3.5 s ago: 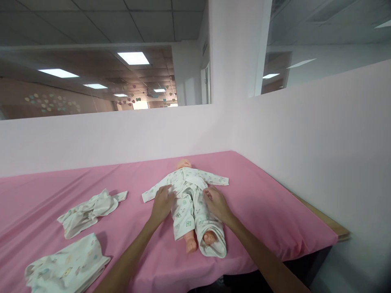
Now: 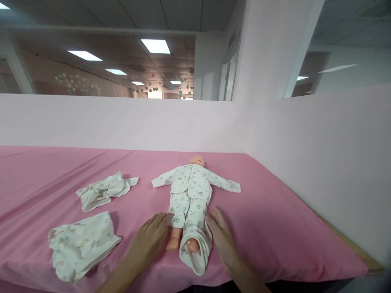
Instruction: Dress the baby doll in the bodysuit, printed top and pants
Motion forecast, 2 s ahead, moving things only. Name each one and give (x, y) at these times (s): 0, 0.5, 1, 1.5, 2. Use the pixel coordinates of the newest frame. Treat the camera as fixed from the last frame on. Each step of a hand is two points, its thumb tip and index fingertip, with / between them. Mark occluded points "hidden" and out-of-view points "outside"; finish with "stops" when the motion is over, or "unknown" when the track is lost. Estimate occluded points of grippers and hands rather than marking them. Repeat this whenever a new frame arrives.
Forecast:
white printed baby pants: (190, 219) (188, 222) (187, 224) (186, 226) (184, 229)
left hand: (164, 230)/(175, 216) (161, 247)/(168, 241) (166, 250)/(175, 238) (167, 271)/(176, 268) (160, 216)/(163, 215)
right hand: (207, 215)/(208, 204) (205, 223)/(205, 210) (202, 227)/(203, 211) (203, 227)/(203, 212) (200, 233)/(200, 226)

